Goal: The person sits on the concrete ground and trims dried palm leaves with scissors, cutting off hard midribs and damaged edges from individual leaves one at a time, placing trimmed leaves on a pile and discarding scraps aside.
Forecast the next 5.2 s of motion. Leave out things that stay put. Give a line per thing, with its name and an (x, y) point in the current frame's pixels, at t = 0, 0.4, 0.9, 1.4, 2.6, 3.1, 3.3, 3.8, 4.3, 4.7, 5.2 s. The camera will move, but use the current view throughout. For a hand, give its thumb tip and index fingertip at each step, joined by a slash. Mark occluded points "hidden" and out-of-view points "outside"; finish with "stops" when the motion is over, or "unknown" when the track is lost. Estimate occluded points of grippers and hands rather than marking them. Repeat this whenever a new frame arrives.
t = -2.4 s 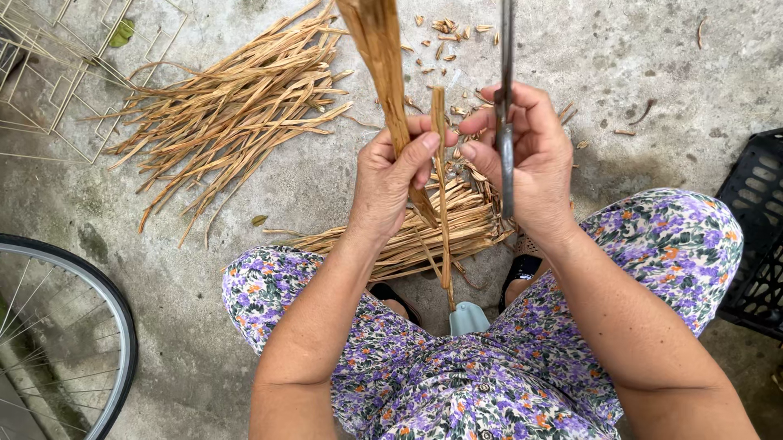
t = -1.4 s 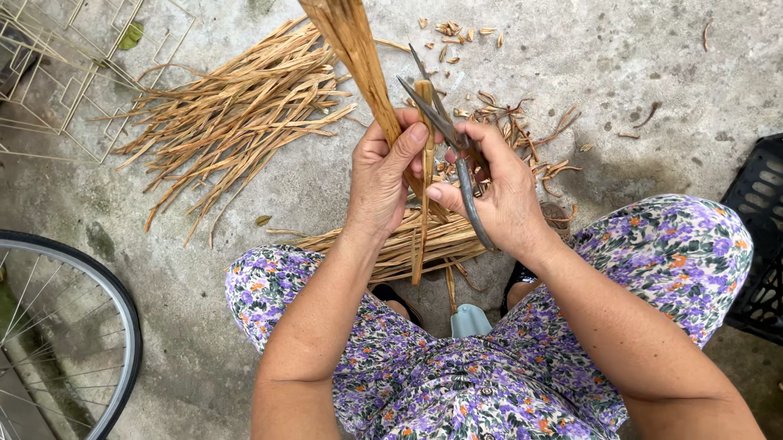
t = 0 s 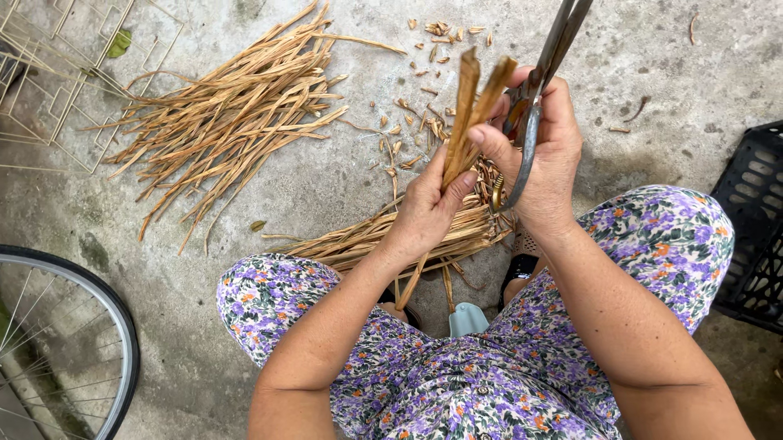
metal scissors: (532, 92) (534, 97) (494, 114) (525, 103) (486, 142) (506, 140) (504, 139) (489, 130) (443, 157) (443, 158) (467, 131)
bunch of dried palm leaves: (453, 159) (428, 165) (410, 170) (413, 173) (402, 171) (409, 176) (409, 177) (393, 163) (378, 163) (376, 164) (402, 165)
left hand: (475, 177)/(466, 139) (432, 145)/(450, 148) (443, 151)/(444, 146) (450, 162)/(450, 155) (445, 168)/(441, 158) (441, 160)/(432, 155) (442, 162)/(433, 154) (427, 146)/(422, 139) (408, 137)/(404, 129) (405, 137)/(402, 128) (427, 146)/(430, 140)
right hand: (472, 127)/(510, 87) (479, 131)/(501, 82) (448, 161)/(468, 103) (466, 141)/(487, 91) (459, 157)/(475, 119) (464, 155)/(485, 119) (455, 161)/(483, 117) (438, 171)/(461, 105) (416, 203)/(435, 146) (422, 200)/(426, 161) (431, 169)/(444, 133)

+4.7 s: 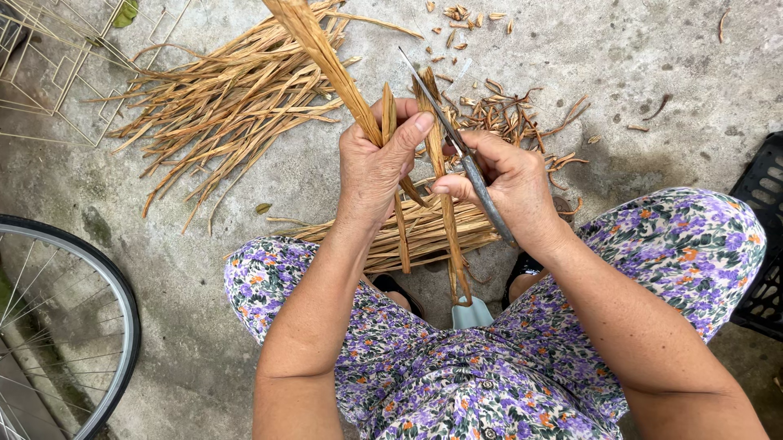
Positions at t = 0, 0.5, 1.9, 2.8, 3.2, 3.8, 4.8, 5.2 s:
metal scissors: (461, 147) (488, 119) (537, 95) (523, 103) (527, 103) (509, 114) (518, 105) (526, 99)
bunch of dried palm leaves: (391, 149) (418, 152) (411, 181) (432, 185) (432, 185) (418, 174) (433, 188) (428, 192)
left hand: (424, 122)/(419, 113) (446, 133)/(448, 127) (412, 114)/(412, 113) (457, 150)/(454, 144) (464, 155)/(450, 138) (426, 128)/(427, 109) (457, 152)/(449, 145) (457, 152)/(457, 139)
right hand: (437, 189)/(443, 148) (447, 157)/(464, 120) (474, 138)/(508, 90) (467, 145)/(494, 96) (471, 141)/(501, 91) (465, 147)/(490, 96) (468, 138)/(494, 89) (472, 132)/(499, 90)

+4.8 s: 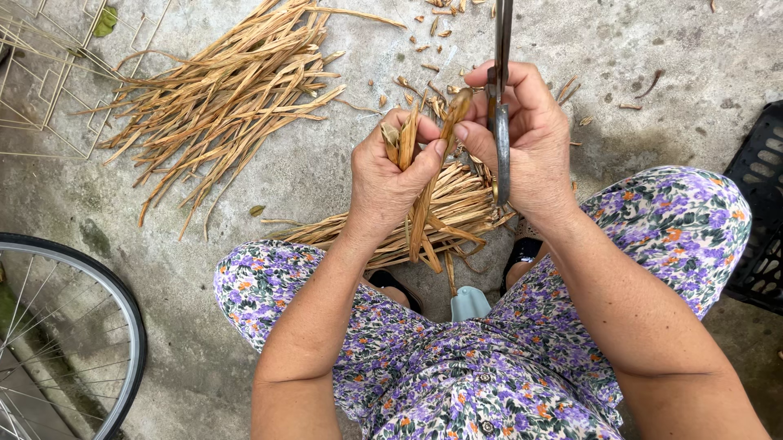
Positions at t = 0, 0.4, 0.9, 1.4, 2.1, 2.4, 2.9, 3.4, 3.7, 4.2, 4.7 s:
metal scissors: (499, 92) (507, 85) (523, 82) (563, 61) (442, 125) (440, 128) (440, 131) (451, 125) (454, 131) (501, 95) (521, 102)
bunch of dried palm leaves: (421, 181) (416, 185) (422, 184) (427, 181) (396, 160) (396, 161) (392, 160) (392, 164) (389, 168) (185, 170) (19, 134)
left hand: (442, 143)/(434, 136) (442, 143)/(441, 130) (459, 161)/(442, 137) (449, 154)/(451, 141) (402, 107)/(399, 95) (399, 106)/(396, 99) (396, 106)/(392, 98) (400, 112)/(400, 98) (401, 117)/(402, 101) (67, 134)/(96, 109) outside
right hand: (452, 128)/(474, 77) (456, 123)/(479, 78) (463, 117)/(496, 67) (486, 106)/(519, 55) (419, 186)/(441, 108) (414, 186)/(440, 110) (421, 177)/(431, 130) (424, 175)/(440, 112) (429, 169)/(435, 123) (465, 115)/(474, 94) (489, 109)/(495, 96)

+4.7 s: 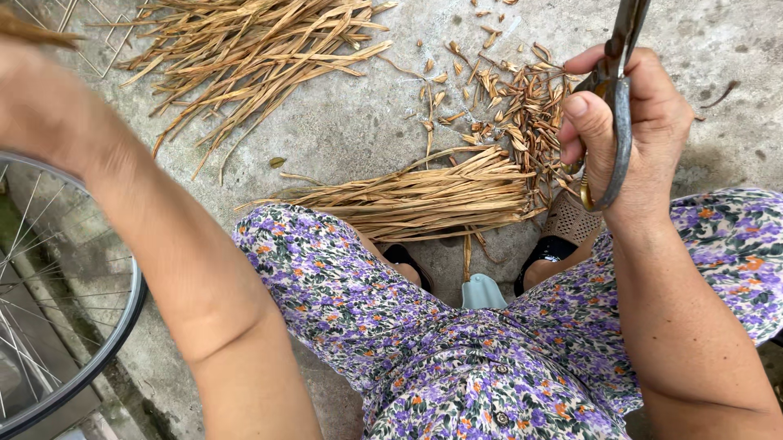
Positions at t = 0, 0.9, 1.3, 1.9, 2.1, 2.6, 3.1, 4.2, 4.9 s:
metal scissors: (609, 86) (618, 169) (609, 165) (604, 130) (631, 83) (547, 90) (569, 73) (548, 98) (506, 112)
bunch of dried palm leaves: hidden hidden (440, 179) (406, 119) (425, 84) (396, 76) (399, 84) (448, 105) (443, 102)
left hand: (7, 0)/(3, 4) (458, 201)/(450, 185) (454, 191)/(447, 178) (444, 80)/(451, 85) (447, 72)/(458, 75) (419, 60)/(432, 70) (425, 74)/(433, 71) (480, 89)/(478, 76) (470, 76)/(468, 69)
right hand: (570, 88)/(577, 74) (583, 112)/(572, 135) (577, 109)/(567, 125) (575, 72)/(573, 81) (582, 68)/(610, 42) (508, 134)/(534, 76) (524, 109)/(542, 76) (492, 133)/(532, 66) (467, 152)/(504, 103)

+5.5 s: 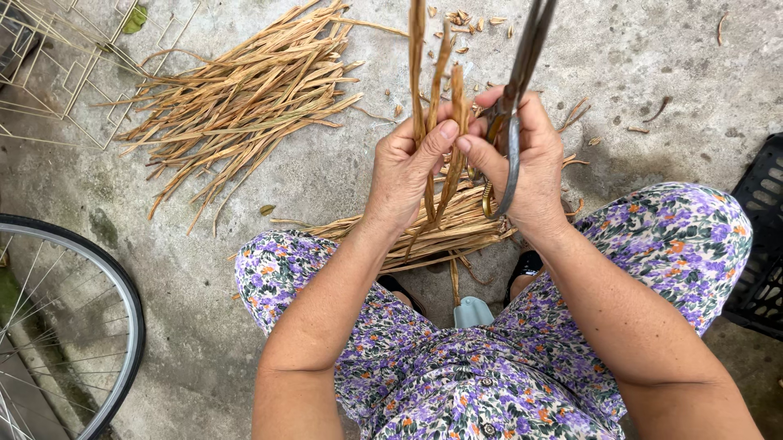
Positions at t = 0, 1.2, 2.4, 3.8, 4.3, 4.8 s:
metal scissors: (507, 108) (570, 86) (478, 139) (550, 89) (489, 123) (452, 135)
bunch of dried palm leaves: (434, 141) (450, 160) (389, 139) (392, 164) (425, 158) (405, 146)
left hand: (450, 129)/(459, 114) (454, 146)/(483, 146) (397, 115)/(409, 115) (392, 105)/(401, 108) (447, 135)/(448, 126) (413, 113)/(415, 104)
right hand: (460, 139)/(482, 103) (501, 123)/(531, 70) (454, 173)/(459, 135) (487, 132)/(513, 87) (454, 154)/(479, 96) (423, 190)/(453, 120)

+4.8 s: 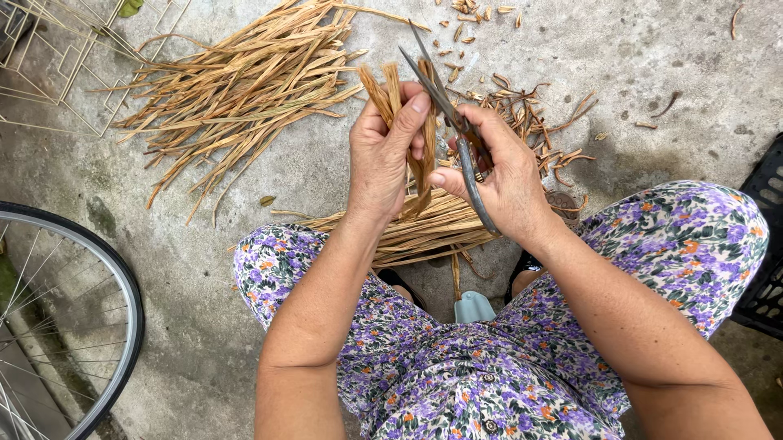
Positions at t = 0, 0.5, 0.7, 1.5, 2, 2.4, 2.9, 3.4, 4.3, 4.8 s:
metal scissors: (459, 126) (468, 125) (510, 102) (578, 104) (579, 110) (611, 164) (597, 195) (576, 182) (557, 89) (560, 91)
bunch of dried palm leaves: (410, 137) (418, 140) (391, 127) (226, 128) hidden hidden hidden hidden hidden hidden
bunch of dried palm leaves: hidden hidden hidden hidden hidden hidden hidden (425, 200) (464, 134) (437, 132)
left hand: (419, 102)/(421, 93) (434, 107)/(437, 97) (392, 86)/(401, 80) (88, 120)/(79, 124) (182, 94)/(162, 85) unknown
right hand: (428, 182)/(459, 111) (440, 164)/(455, 119) (475, 120)/(486, 101) (556, 90)/(553, 77) (558, 104)/(560, 92) (592, 128)/(586, 137) (583, 156)/(563, 165) (565, 130)/(543, 151) (491, 125)/(527, 82) (489, 129)/(535, 80)

